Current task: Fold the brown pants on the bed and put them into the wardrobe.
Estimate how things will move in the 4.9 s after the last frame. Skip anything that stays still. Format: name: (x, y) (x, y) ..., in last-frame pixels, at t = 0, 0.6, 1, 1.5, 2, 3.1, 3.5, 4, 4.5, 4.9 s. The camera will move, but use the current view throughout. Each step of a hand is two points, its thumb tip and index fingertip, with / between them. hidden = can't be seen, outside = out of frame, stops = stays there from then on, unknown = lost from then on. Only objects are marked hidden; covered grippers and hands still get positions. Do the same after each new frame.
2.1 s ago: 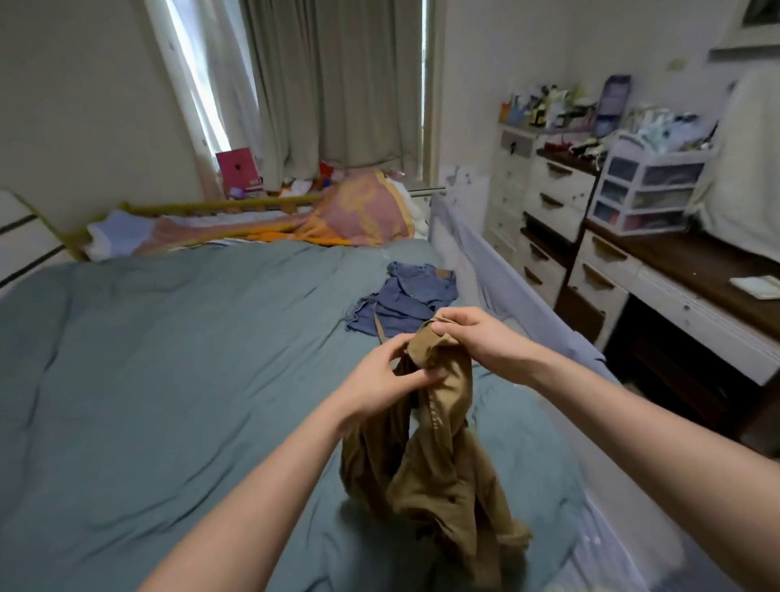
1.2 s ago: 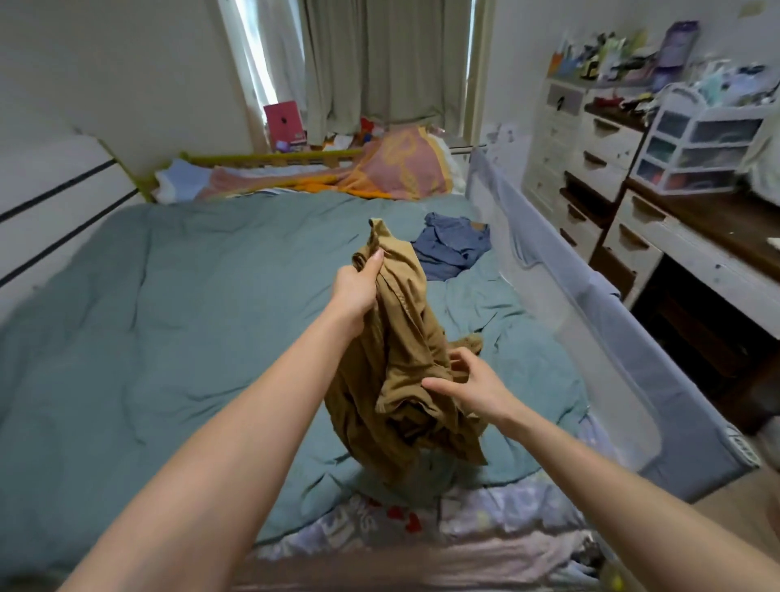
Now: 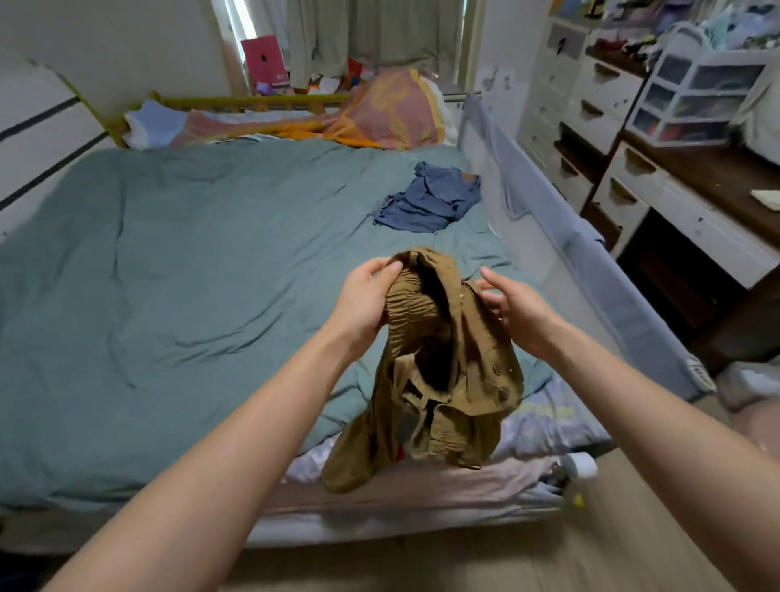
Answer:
brown pants: (436, 366) (440, 500) (500, 523) outside outside outside outside outside outside outside
left hand: (399, 268)/(412, 271) (495, 386)/(486, 392) (546, 418)/(537, 420) outside outside outside/(468, 568) outside outside (536, 521)/(538, 534) (556, 429)/(547, 408)
right hand: (475, 270)/(468, 293) (431, 553)/(419, 553) (533, 579)/(542, 563) outside outside outside outside outside outside outside

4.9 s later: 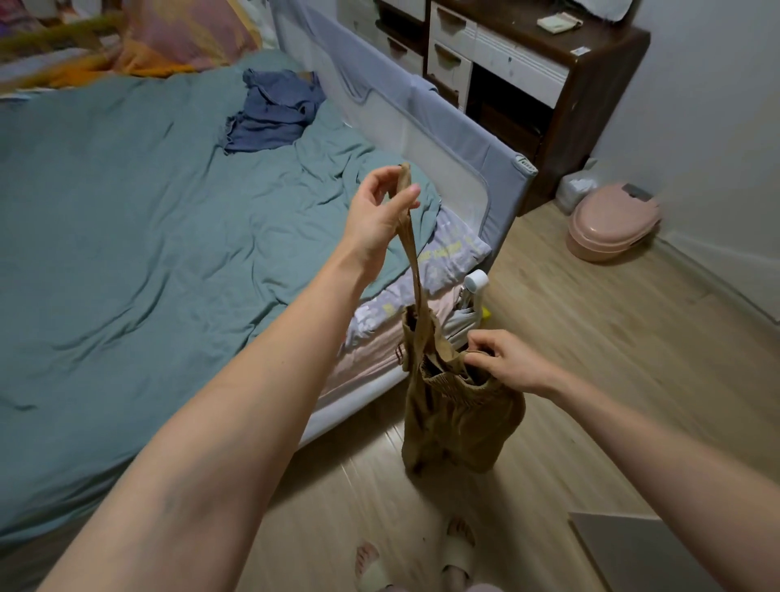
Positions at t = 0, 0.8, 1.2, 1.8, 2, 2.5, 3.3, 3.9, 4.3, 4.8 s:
brown pants: (457, 409) (474, 412) (452, 408) (444, 404) (444, 409) (462, 423) (473, 418) (489, 400) (464, 379) (434, 372)
left hand: (416, 187)/(405, 175) (446, 199)/(455, 192) (441, 222)/(456, 213) (425, 359)/(418, 356) (433, 363)/(428, 362) (377, 255)/(393, 253) (400, 368)/(388, 372) (392, 344)/(399, 350) (368, 306)/(381, 320) (369, 317)/(357, 316)
right hand: (462, 357)/(484, 359) (438, 313)/(432, 320) (415, 312)/(405, 294) (447, 284)/(443, 298) (447, 288)/(436, 296) (430, 332)/(445, 349) (477, 290)/(489, 319) (565, 358)/(552, 355) (556, 326)/(525, 330) (504, 333)/(502, 320)

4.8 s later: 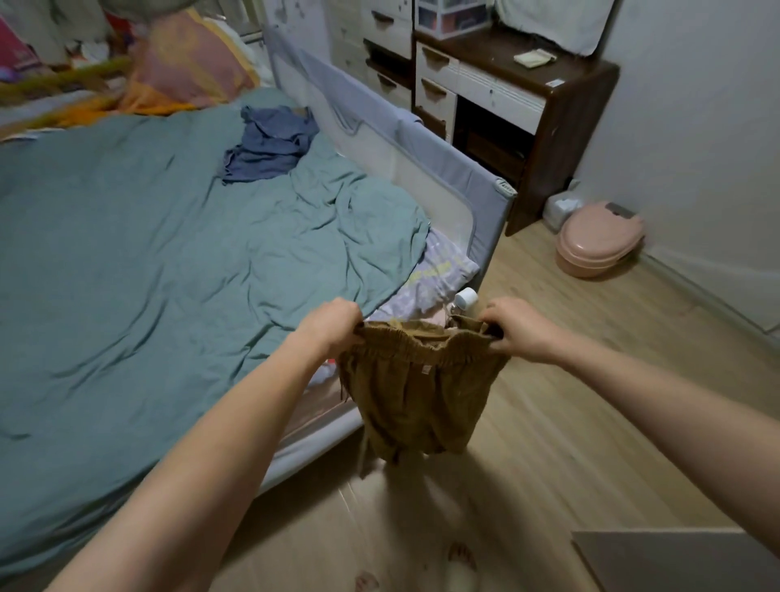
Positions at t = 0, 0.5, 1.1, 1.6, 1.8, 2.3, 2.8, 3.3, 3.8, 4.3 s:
brown pants: (420, 385) (439, 350) (443, 427) (454, 424) (449, 425) (436, 416) (420, 414) (392, 422) (367, 418) (406, 392)
left hand: (357, 333)/(346, 333) (356, 287)/(365, 281) (358, 382)/(376, 384) (405, 391)/(416, 365) (434, 418)/(421, 393) (409, 389)/(417, 374) (402, 379)/(401, 373) (397, 369)/(397, 363) (369, 372)/(368, 363) (363, 337)/(353, 337)
right hand: (485, 344)/(483, 332) (530, 290)/(505, 261) (481, 396)/(478, 368) (484, 358)/(479, 359) (493, 380)/(473, 365) (457, 352)/(456, 362) (440, 357)/(451, 358) (423, 366)/(435, 363) (447, 343)/(427, 338) (448, 346)/(433, 342)

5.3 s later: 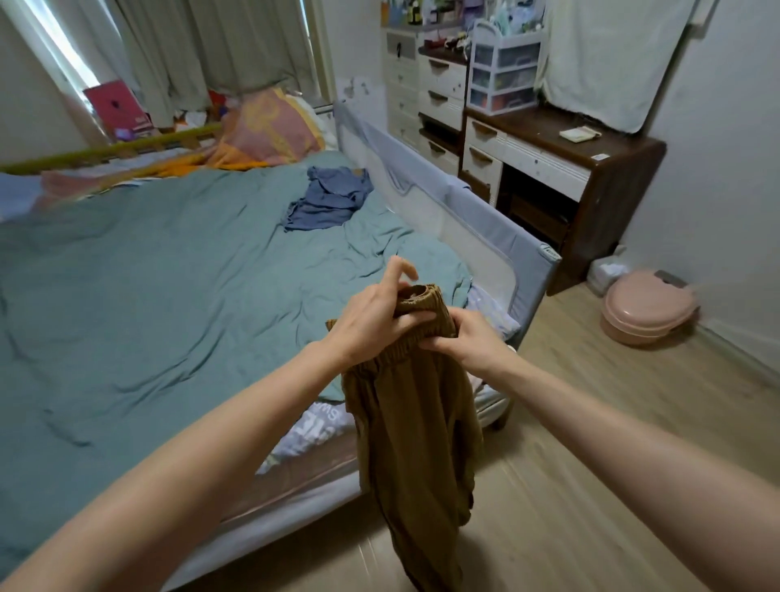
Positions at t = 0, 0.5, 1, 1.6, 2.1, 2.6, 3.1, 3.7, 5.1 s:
brown pants: (414, 421) (402, 391) (392, 402) (369, 416) (380, 416) (428, 432) (401, 398) (262, 347) (161, 394)
left hand: (435, 312)/(414, 276) (415, 285)/(394, 298) (382, 292)/(364, 305) (379, 311)/(367, 326) (359, 348)/(345, 311) (363, 377)/(372, 363) (357, 340)/(352, 326) (132, 314)/(133, 325) (174, 366)/(158, 360)
right hand: (422, 344)/(417, 330) (462, 347)/(459, 359) (420, 394)/(416, 401) (394, 365)/(386, 360) (390, 364)/(396, 361) (428, 394)/(433, 395) (439, 360)/(424, 350) (214, 295)/(220, 301) (185, 372)/(177, 360)

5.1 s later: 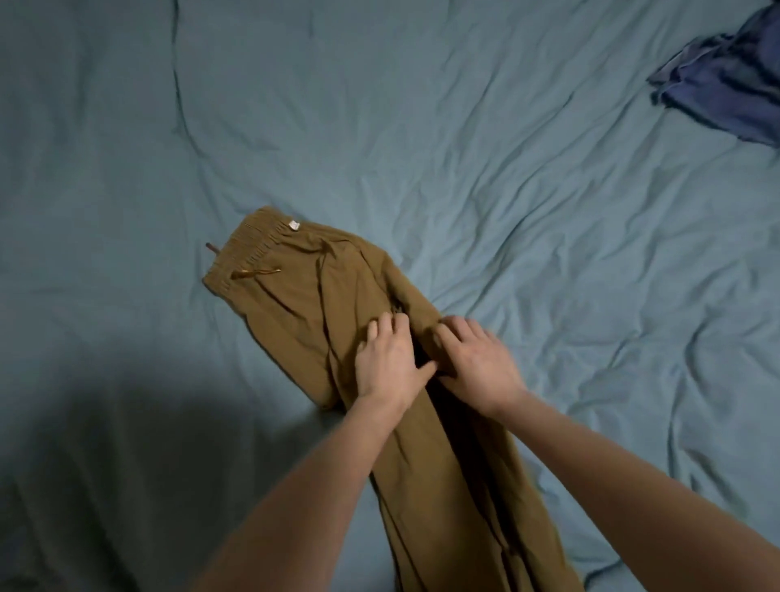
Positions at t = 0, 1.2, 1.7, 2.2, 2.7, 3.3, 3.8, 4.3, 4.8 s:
brown pants: (396, 403) (445, 426) (451, 425) (508, 429) (565, 452) (572, 443) (568, 445) (563, 443) (526, 422)
left hand: (435, 358)/(406, 320) (484, 365)/(504, 336) (611, 464)/(604, 457) (709, 497)/(690, 479) (736, 495)/(734, 496) (761, 474)/(751, 465) outside/(771, 491) (698, 467)/(695, 470) (692, 476)/(685, 448)
right hand: (446, 377)/(438, 340) (538, 380)/(547, 385) (654, 522)/(667, 539) (747, 562)/(730, 533) (774, 504)/outside (773, 512)/outside outside (770, 491)/outside (741, 477)/(776, 491)

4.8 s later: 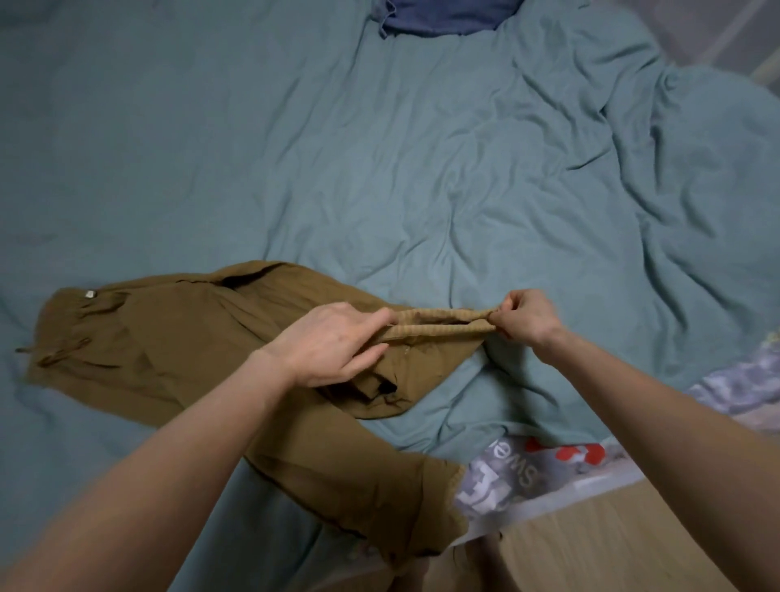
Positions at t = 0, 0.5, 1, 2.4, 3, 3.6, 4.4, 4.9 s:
brown pants: (256, 366) (274, 359) (291, 361) (321, 385) (325, 386) (333, 377) (336, 372) (328, 364)
left hand: (389, 343)/(396, 323) (456, 302)/(449, 305) (507, 374)/(488, 353) (510, 317)/(532, 332) (514, 357)/(512, 336) (538, 333)/(545, 326) (541, 299)/(542, 296) (489, 322)/(510, 321)
right hand: (492, 319)/(502, 318) (487, 321)/(493, 321) (526, 385)/(526, 393) (537, 447)/(537, 456) (509, 450)/(508, 447) (532, 404)/(544, 413) (501, 347)/(507, 341) (514, 341)/(525, 332)

